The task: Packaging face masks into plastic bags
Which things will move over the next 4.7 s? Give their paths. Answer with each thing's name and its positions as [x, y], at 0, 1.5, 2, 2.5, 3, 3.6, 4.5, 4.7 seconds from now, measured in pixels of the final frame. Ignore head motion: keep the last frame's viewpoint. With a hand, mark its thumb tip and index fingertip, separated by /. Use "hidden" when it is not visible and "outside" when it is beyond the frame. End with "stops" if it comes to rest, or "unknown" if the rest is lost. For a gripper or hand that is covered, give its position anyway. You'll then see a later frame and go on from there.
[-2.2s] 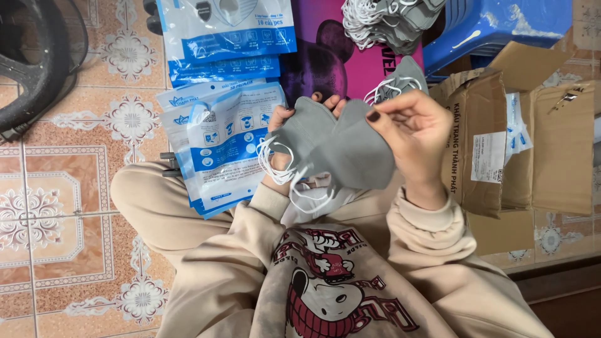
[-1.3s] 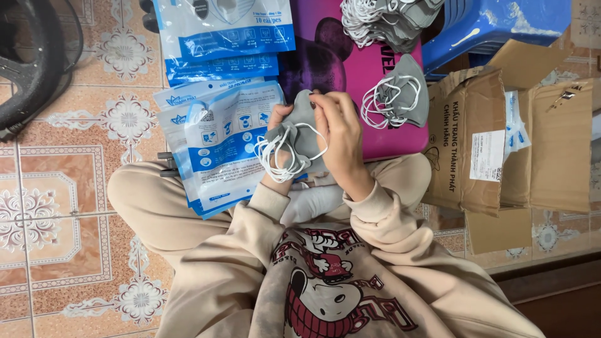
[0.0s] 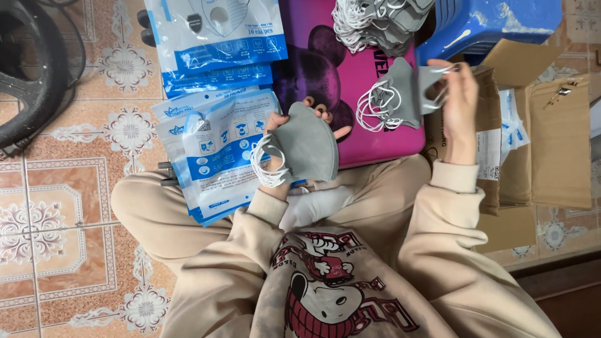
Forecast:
stack of gray face masks: [305, 144] [306, 148] [304, 155] [362, 192] [327, 166] [321, 156] [314, 151] [314, 152]
gray face mask: [402, 92] [397, 91] [430, 86] [440, 104] [345, 142] [333, 154] hidden hidden
left hand: [283, 121]/[295, 111] [289, 118]/[303, 112] [287, 128]/[306, 112] [366, 215]/[385, 174] [329, 174]/[323, 106] [312, 151]/[310, 92] [302, 123]/[295, 90] [301, 124]/[292, 94]
right hand: [450, 68]/[437, 68] [390, 84]/[396, 77] [458, 73]/[458, 73] [500, 137]/[501, 134] [395, 170]/[382, 164] [357, 151]/[350, 151] [326, 167]/[313, 162] [309, 195]/[319, 164]

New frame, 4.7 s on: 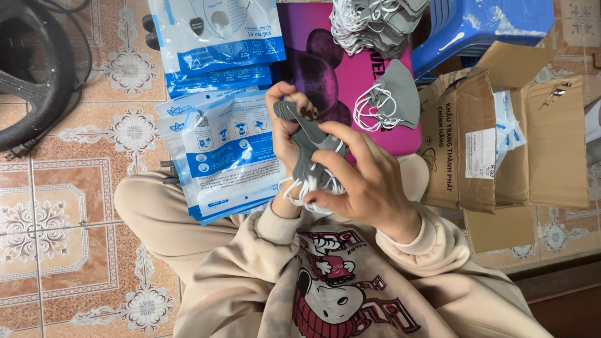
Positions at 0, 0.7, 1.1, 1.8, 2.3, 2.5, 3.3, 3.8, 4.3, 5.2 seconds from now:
stack of gray face masks: [311, 147] [322, 135] [321, 127] [310, 138] [310, 136] [310, 137] [311, 136] [310, 135] [310, 135] [303, 138]
gray face mask: [398, 94] [398, 94] [398, 94] [398, 88] [399, 86] [399, 84] [397, 81] [398, 83] [423, 70] [304, 123]
left hand: [299, 121]/[290, 92] [306, 111]/[324, 82] [299, 97]/[324, 84] [300, 94]/[319, 84] [296, 96]/[317, 84] [296, 96]/[317, 84] [297, 95]/[316, 90] [296, 95]/[315, 89] [296, 94]/[315, 90] [298, 99]/[321, 87]
right hand: [305, 188]/[315, 159] [278, 204]/[283, 199] [283, 185]/[278, 161] [410, 98]/[418, 89] [400, 95]/[421, 90] [400, 96]/[422, 87] [399, 93]/[419, 66] [408, 91]/[417, 81] [454, 64]/[458, 59] [327, 115]/[332, 111]

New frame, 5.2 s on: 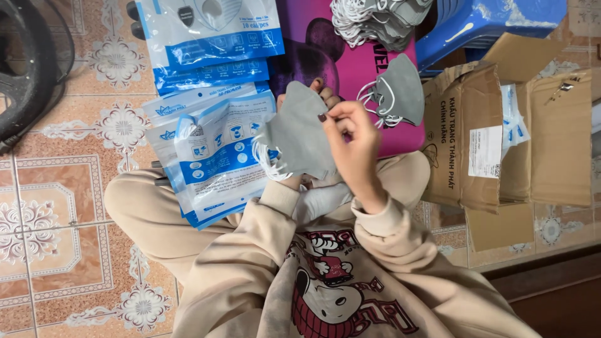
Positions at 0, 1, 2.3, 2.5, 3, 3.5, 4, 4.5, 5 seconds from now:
stack of gray face masks: [300, 139] [310, 137] [303, 140] [305, 140] [338, 149] [357, 140] [347, 136] [389, 125] [366, 118]
left hand: [296, 97]/[319, 85] [296, 88]/[315, 80] [298, 82]/[312, 78] [294, 79]/[308, 74] [301, 106]/[319, 98] [296, 95]/[316, 84] [286, 99]/[323, 76] [350, 141]/[358, 105] [331, 163]/[347, 134]
right hand: [326, 117]/[331, 113] [401, 70]/[419, 58] [313, 106]/[322, 94] [324, 113]/[344, 95] [354, 180]/[409, 137] [432, 136]/[405, 99] [383, 121]/[382, 111] [421, 116]/[421, 102] [398, 117]/[406, 100]

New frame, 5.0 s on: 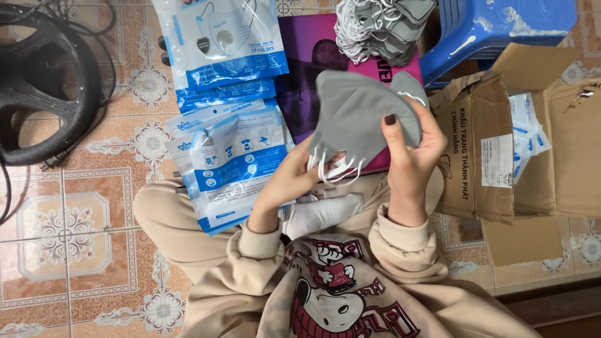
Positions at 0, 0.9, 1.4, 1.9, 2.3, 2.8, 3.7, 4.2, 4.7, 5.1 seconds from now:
stack of gray face masks: [359, 120] [366, 134] [389, 134] [395, 132] [400, 134] [389, 202] [390, 187] [385, 171] hidden hidden
blue and white plastic mask bag: [239, 165] [239, 165] [237, 160] [238, 157] [247, 116] [293, 123] [308, 128] [307, 136] [320, 151] [335, 141]
left hand: [329, 164]/[342, 136] [334, 177]/[327, 149] [242, 200]/[250, 180] [235, 189]/[244, 175] [223, 171]/[238, 167] [302, 159]/[321, 154] [336, 166]/[363, 140] [342, 180]/[367, 144] [350, 205]/[391, 159] [367, 192]/[392, 156]
right hand: [387, 117]/[396, 102] [380, 129]/[365, 125] [398, 130]/[398, 122] [409, 129]/[406, 121] [413, 129]/[414, 120] [395, 185]/[402, 171] [382, 180]/[399, 160] [371, 171]/[398, 152] [357, 170]/[376, 152] [345, 172]/[353, 162]

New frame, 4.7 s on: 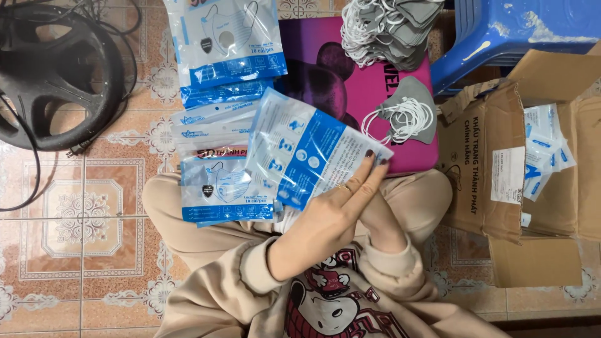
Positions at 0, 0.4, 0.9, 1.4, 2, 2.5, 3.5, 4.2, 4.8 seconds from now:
blue and white plastic mask bag: [315, 155] [334, 146] [334, 154] [340, 159] [371, 228] [365, 207] [360, 201] [366, 202] [369, 202]
left hand: [339, 211]/[379, 167] [355, 199]/[380, 164] [345, 188]/[351, 181] [353, 184]/[354, 181] [334, 254]/[367, 221] [359, 207]/[363, 199] [358, 201]/[359, 196] [354, 201]/[353, 198] [349, 201]/[349, 200]
right hand: [351, 176]/[371, 159] [347, 178]/[356, 168] [337, 189]/[343, 179] [348, 205]/[349, 192] [409, 208]/[409, 201] [386, 199]/[391, 196] [375, 199]/[380, 195] [367, 201]/[373, 196] [372, 201]/[379, 197]

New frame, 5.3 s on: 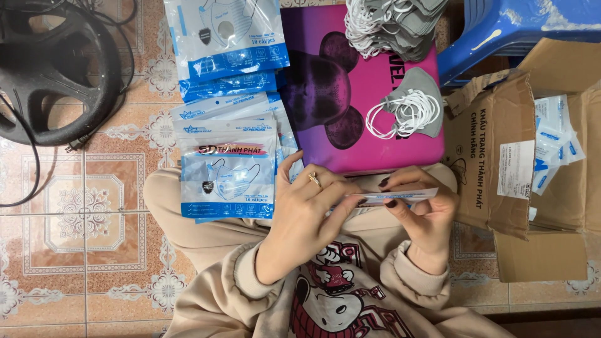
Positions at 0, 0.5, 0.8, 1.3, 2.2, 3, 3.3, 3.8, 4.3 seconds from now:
blue and white plastic mask bag: [385, 197] [387, 200] [392, 200] [391, 190] [370, 204] [332, 90] [313, 77] [315, 60] [317, 55]
left hand: [358, 194]/[356, 196] [359, 202]/[344, 200] [364, 209]/[327, 204] [369, 214]/[330, 207] [360, 198]/[362, 191] [262, 35]/outside [248, 53]/outside [252, 57]/outside [250, 35]/outside
right hand: [385, 198]/[390, 195] [417, 193]/[417, 191] [440, 192]/[439, 193] [453, 182]/[448, 183] [399, 209]/[395, 194] [359, 100]/[357, 104] [336, 97]/[332, 98] [346, 74]/[341, 74] [340, 88]/[356, 67]

